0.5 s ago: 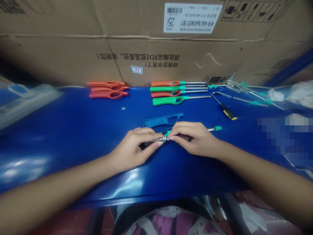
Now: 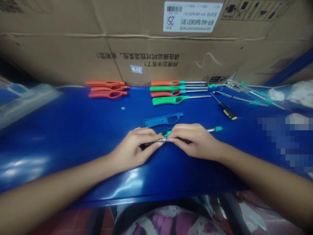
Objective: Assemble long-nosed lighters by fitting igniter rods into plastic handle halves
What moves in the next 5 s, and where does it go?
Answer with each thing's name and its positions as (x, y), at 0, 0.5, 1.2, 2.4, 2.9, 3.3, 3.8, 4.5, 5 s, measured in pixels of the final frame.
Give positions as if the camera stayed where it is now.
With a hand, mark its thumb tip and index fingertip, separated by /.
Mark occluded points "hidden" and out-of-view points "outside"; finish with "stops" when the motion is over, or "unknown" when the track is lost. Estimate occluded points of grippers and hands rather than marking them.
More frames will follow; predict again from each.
left hand: (161, 145)/(168, 141) (158, 140)/(166, 134) (160, 142)/(165, 137) (156, 141)/(159, 139) (156, 141)/(159, 133) (159, 147)/(170, 139) (152, 144)/(170, 140) stops
right hand: (171, 140)/(168, 143) (173, 137)/(168, 131) (172, 142)/(167, 134) (175, 149)/(162, 140) (177, 138)/(169, 133) (175, 136)/(168, 134) (181, 132)/(172, 132) (185, 133)/(184, 137) (183, 135)/(183, 136)

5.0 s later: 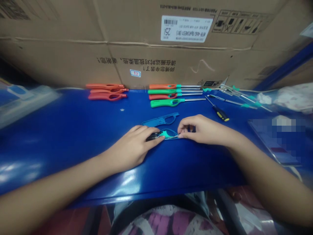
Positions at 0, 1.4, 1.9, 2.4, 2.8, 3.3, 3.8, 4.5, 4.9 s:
blue plastic handle half: (160, 120) (160, 120) (160, 120) (160, 120) (160, 120) (160, 120) (161, 121) (165, 125) (166, 132)
left hand: (149, 144)/(166, 139) (151, 143)/(165, 138) (151, 143)/(165, 138) (151, 142)/(165, 139) (153, 142)/(165, 138) (155, 143)/(162, 135) (152, 140)/(155, 139) (151, 134)/(159, 123) (156, 141)/(160, 130)
right hand: (179, 136)/(179, 136) (182, 137)/(183, 140) (182, 138)/(182, 140) (179, 136)/(182, 139) (177, 136)/(182, 137) (179, 137)/(184, 137) (180, 123)/(173, 121) (176, 121)/(175, 118) (173, 139)/(167, 129)

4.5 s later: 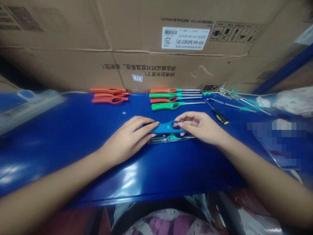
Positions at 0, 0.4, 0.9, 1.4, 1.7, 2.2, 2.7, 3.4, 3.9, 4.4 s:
blue lighter body with metal igniter rod: (171, 139) (171, 139) (172, 140) (172, 140) (172, 139) (171, 137) (171, 129) (167, 140) (168, 134) (169, 128)
blue plastic handle half: (165, 128) (167, 135) (167, 137) (167, 137) (167, 137) (165, 136) (165, 128) (162, 138) (160, 134) (161, 128)
left hand: (152, 137)/(160, 125) (157, 143)/(161, 133) (156, 145)/(161, 135) (156, 145)/(161, 136) (156, 146)/(162, 136) (158, 145)/(160, 136) (153, 137)/(156, 131) (161, 148)/(165, 137) (156, 143)/(159, 134) (155, 135)/(156, 130)
right hand: (176, 124)/(175, 121) (174, 142)/(168, 131) (173, 143)/(168, 133) (174, 143)/(169, 133) (174, 142)/(168, 132) (174, 138)/(173, 136) (177, 131)/(177, 128) (169, 144)/(162, 136) (173, 137)/(167, 131) (173, 132)/(169, 128)

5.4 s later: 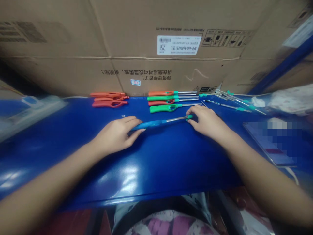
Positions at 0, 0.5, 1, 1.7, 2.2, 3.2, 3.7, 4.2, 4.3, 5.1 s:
blue lighter body with metal igniter rod: (160, 123) (161, 127) (162, 134) (163, 137) (164, 129) (166, 131) (166, 132) (166, 135) (167, 133) (175, 135)
blue plastic handle half: (151, 124) (152, 127) (153, 135) (154, 138) (154, 129) (156, 131) (158, 132) (157, 136) (159, 133) (164, 135)
black and yellow screwdriver: (214, 116) (214, 116) (214, 116) (214, 116) (214, 116) (214, 116) (214, 116) (214, 116) (214, 116) (217, 107)
left hand: (143, 131)/(142, 128) (144, 132)/(146, 127) (152, 142)/(150, 140) (152, 145)/(151, 142) (152, 136)/(150, 126) (152, 137)/(146, 133) (152, 138)/(153, 134) (155, 143)/(157, 137) (153, 137)/(155, 131) (153, 141)/(154, 133)
right hand: (190, 120)/(187, 116) (177, 127)/(173, 126) (170, 135)/(168, 133) (174, 137)/(171, 137) (172, 128)/(173, 129) (175, 130)/(173, 129) (174, 132)/(174, 133) (168, 135)/(167, 134) (170, 131)/(170, 131) (201, 112)/(203, 103)

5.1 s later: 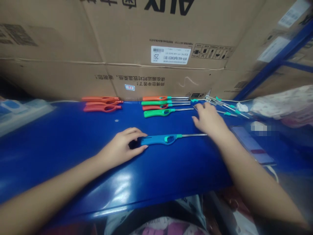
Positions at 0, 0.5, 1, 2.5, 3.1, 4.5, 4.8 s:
black and yellow screwdriver: (207, 111) (208, 107) (169, 123) (164, 130) (164, 128) (166, 132) (168, 127)
tiny silver screw: hidden hidden hidden (133, 128) (135, 127) (139, 135) (138, 139)
left hand: (147, 146)/(148, 138) (145, 141)/(146, 134) (115, 122)/(114, 120) (135, 123)/(134, 125) (137, 126)/(136, 125) (139, 137)/(141, 138) (141, 140)/(142, 142)
right hand: (193, 117)/(195, 108) (204, 110)/(208, 108) (166, 122)/(167, 124) (166, 129)/(166, 130) (166, 128)/(166, 129) (169, 132)/(169, 133) (167, 130)/(169, 122)

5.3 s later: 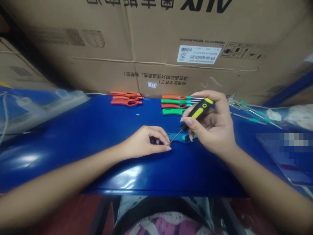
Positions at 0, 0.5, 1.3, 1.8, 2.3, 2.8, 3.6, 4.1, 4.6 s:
blue lighter body with metal igniter rod: (184, 138) (184, 138) (183, 145) (183, 146) (186, 146) (196, 144) (194, 143) (195, 143) (192, 144)
blue plastic handle half: (178, 137) (175, 137) (178, 146) (178, 146) (181, 147) (188, 145) stops
black and yellow screwdriver: (193, 116) (194, 115) (186, 122) (185, 124) (184, 124) (189, 121) (197, 128) (195, 127) (192, 129)
left hand: (172, 150)/(171, 149) (167, 147)/(171, 130) (171, 155)/(175, 143) (172, 155)/(175, 143) (174, 155)/(180, 142) (179, 154)/(184, 142) (181, 156)/(185, 144) stops
right hand: (184, 118)/(192, 95) (188, 120)/(202, 90) (179, 131)/(191, 106) (178, 135)/(191, 107) (182, 133)/(185, 107) (184, 125)/(183, 106) (189, 130)/(189, 116) (202, 123)/(190, 108) (197, 128)/(186, 116)

